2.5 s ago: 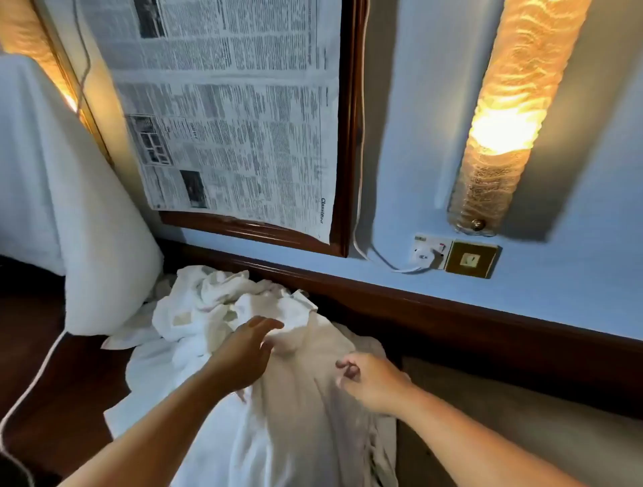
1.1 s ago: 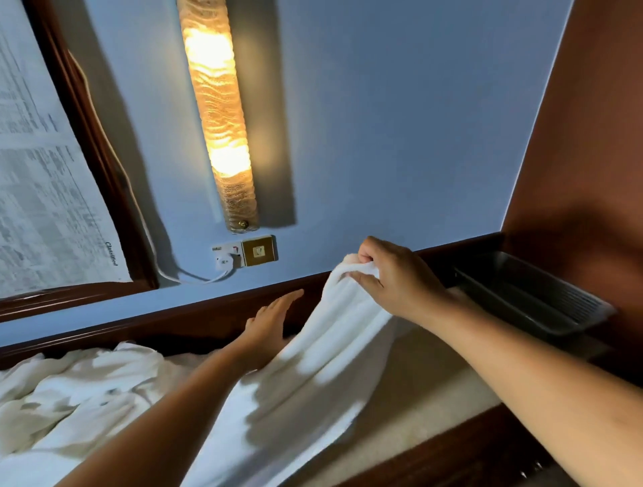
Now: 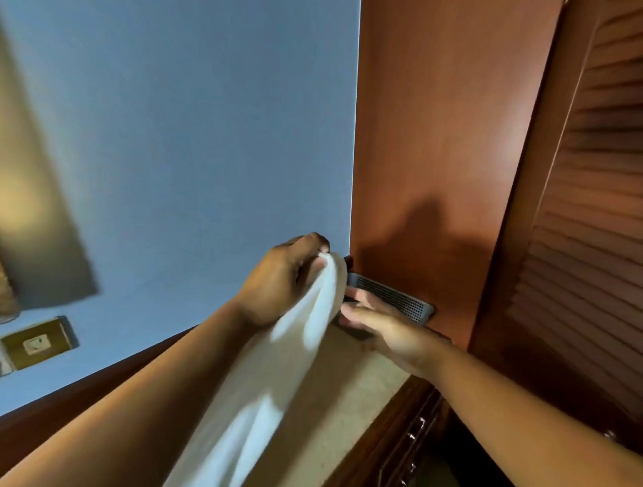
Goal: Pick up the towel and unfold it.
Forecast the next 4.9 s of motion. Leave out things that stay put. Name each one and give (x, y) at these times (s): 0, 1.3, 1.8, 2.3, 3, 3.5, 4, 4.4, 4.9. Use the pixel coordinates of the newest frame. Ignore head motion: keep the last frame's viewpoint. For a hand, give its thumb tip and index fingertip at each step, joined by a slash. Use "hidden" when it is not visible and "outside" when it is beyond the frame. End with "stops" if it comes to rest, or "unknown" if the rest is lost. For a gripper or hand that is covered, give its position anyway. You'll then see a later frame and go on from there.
white towel: (263, 392) hidden outside outside outside outside outside outside outside

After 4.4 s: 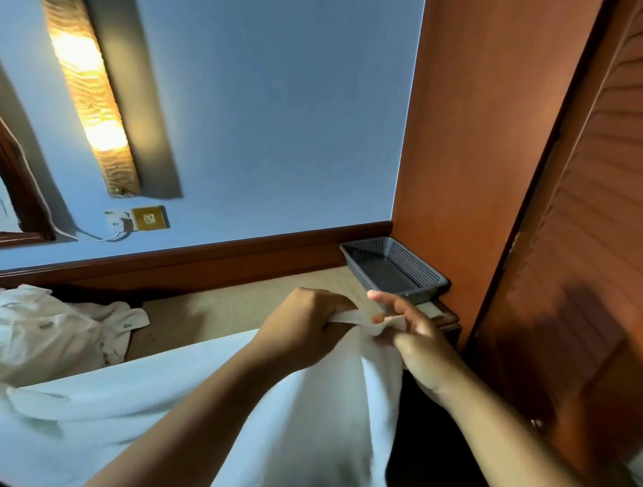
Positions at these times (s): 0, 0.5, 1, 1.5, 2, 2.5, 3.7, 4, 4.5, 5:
white towel: (301, 417) (308, 429) (266, 447) (250, 410) (266, 363) (182, 415) (318, 393) (341, 381) (355, 383) (371, 367)
left hand: (356, 318)/(359, 317) (277, 381)/(265, 389) (239, 368)/(257, 356) (239, 305)/(245, 307) (246, 371)/(235, 378) (198, 325)/(165, 345) (285, 341)/(286, 341) (277, 332)/(276, 354) (326, 363)/(333, 347) (342, 296)/(353, 316)
right hand: (376, 333)/(364, 303) (482, 307)/(475, 295) (273, 394)/(285, 341) (240, 335)/(262, 319) (302, 241)/(306, 265) (235, 348)/(255, 319) (330, 327)/(328, 325) (342, 309)/(343, 306) (352, 303)/(354, 304) (372, 296)/(364, 299)

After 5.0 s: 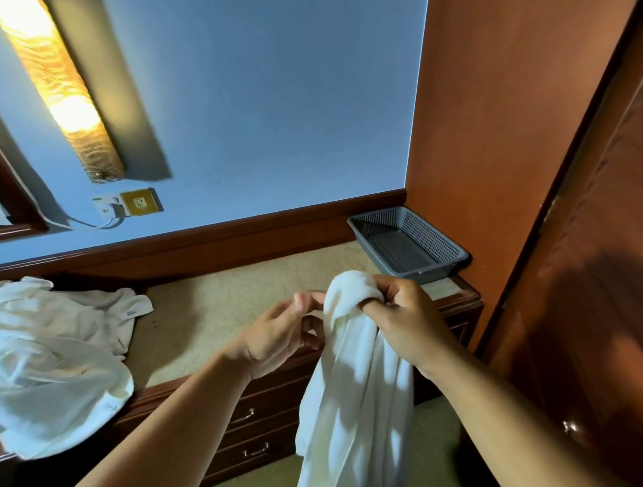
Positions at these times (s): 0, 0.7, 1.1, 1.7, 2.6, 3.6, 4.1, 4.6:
white towel: (357, 387) (370, 403) (308, 383) (300, 402) (319, 434) (157, 413) (152, 403) (182, 393)
left hand: (319, 299)/(340, 317) (282, 290)/(296, 286) (284, 266)/(283, 261) (277, 269)/(276, 267) (295, 322)/(313, 349) (174, 323)/(205, 327) (147, 300)/(154, 279) (160, 318)/(162, 318)
right hand: (356, 297)/(349, 299) (345, 337)/(355, 335) (370, 303)/(374, 287) (326, 389)/(308, 381) (328, 326)/(328, 297) (189, 329)/(188, 311) (193, 315)/(199, 312) (192, 336)/(196, 339)

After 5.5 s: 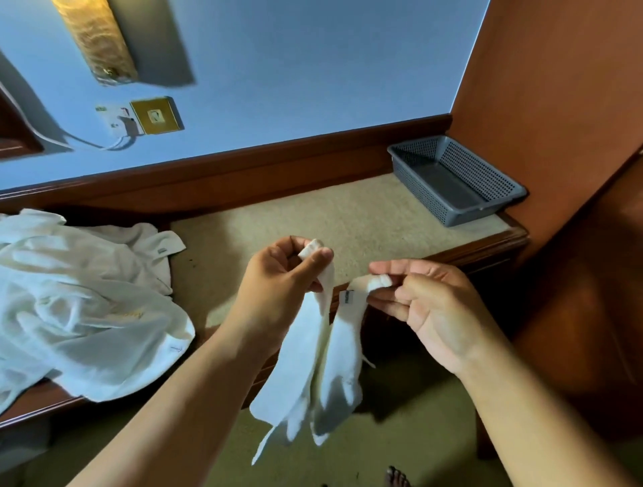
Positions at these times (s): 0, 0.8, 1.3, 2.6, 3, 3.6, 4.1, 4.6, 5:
white towel: (316, 356) (321, 325) (348, 289) (509, 407) (450, 402) (540, 470) outside (560, 397) (509, 352)
left hand: (329, 250)/(323, 257) (307, 220)/(323, 212) (362, 216)/(353, 204) (411, 363)/(402, 369) (421, 342)/(407, 334) (519, 372)/(510, 366) (588, 311)/(562, 318) (509, 297)/(512, 319) (496, 239)/(475, 274)
right hand: (384, 292)/(371, 272) (315, 225)/(316, 214) (356, 170)/(360, 164) (575, 280)/(584, 279) (543, 319)/(539, 326) (542, 319)/(520, 328) (592, 271)/(585, 283) outside (580, 241)/(561, 216)

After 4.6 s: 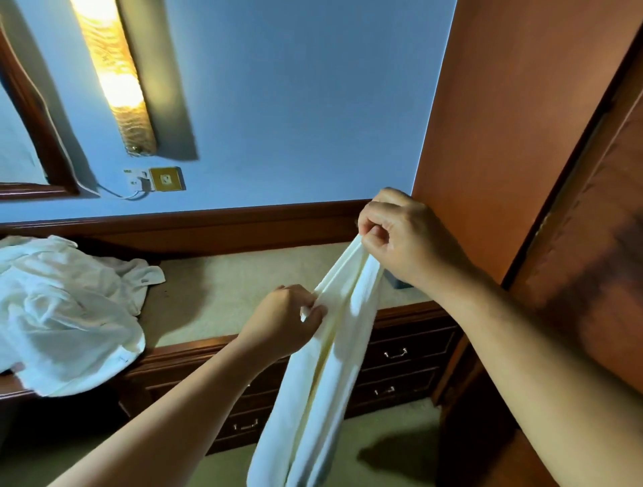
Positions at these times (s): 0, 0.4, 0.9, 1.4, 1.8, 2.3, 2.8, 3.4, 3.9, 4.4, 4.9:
white towel: (321, 367) (308, 339) (298, 361) (287, 366) (248, 324) (170, 337) (166, 331) (176, 323) (175, 322) (188, 316) (221, 310)
left hand: (325, 305)/(316, 317) (290, 253)/(276, 274) (297, 236)/(306, 247) (289, 283)/(280, 293) (255, 301)/(250, 298) (214, 266)/(213, 240) (181, 275)/(188, 271) (194, 260)/(198, 260) (173, 246)/(166, 239) (141, 243)/(123, 248) (176, 250)/(165, 241)
right hand: (380, 225)/(369, 233) (379, 271)/(370, 253) (323, 263)/(320, 272) (285, 235)/(331, 248) (279, 286)/(289, 269) (212, 316)/(235, 302) (209, 290)/(211, 280) (239, 308)/(242, 315) (288, 343)/(297, 353) (316, 317)/(321, 315) (347, 318)/(336, 308)

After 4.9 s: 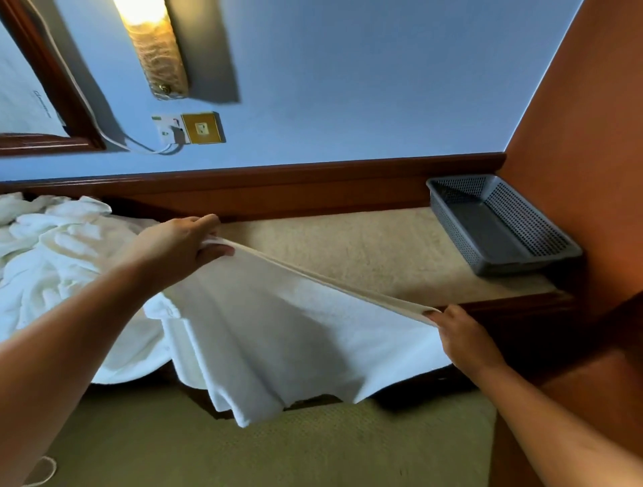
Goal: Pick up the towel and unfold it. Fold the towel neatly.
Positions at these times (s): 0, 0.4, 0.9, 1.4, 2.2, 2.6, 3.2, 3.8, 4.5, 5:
white towel: (291, 336) (339, 348) (340, 294) (321, 249) (326, 234) (323, 237) (323, 261) (341, 265) (344, 269) (328, 268)
left hand: (230, 250)/(213, 235) (201, 289)/(197, 279) (192, 256)/(184, 257) (210, 197)/(205, 202) (230, 200)/(226, 205) (252, 221)/(250, 216) (342, 283)/(342, 281) (382, 305)/(390, 296) (270, 336)/(246, 323) (252, 340)/(263, 333)
right hand: (443, 335)/(428, 320) (460, 299)/(471, 296) (445, 224)/(463, 224) (413, 183)/(418, 178) (391, 196)/(391, 195) (373, 210)/(374, 204) (411, 294)/(418, 284) (453, 325)/(460, 319) (378, 316)/(372, 304) (287, 334)/(285, 321)

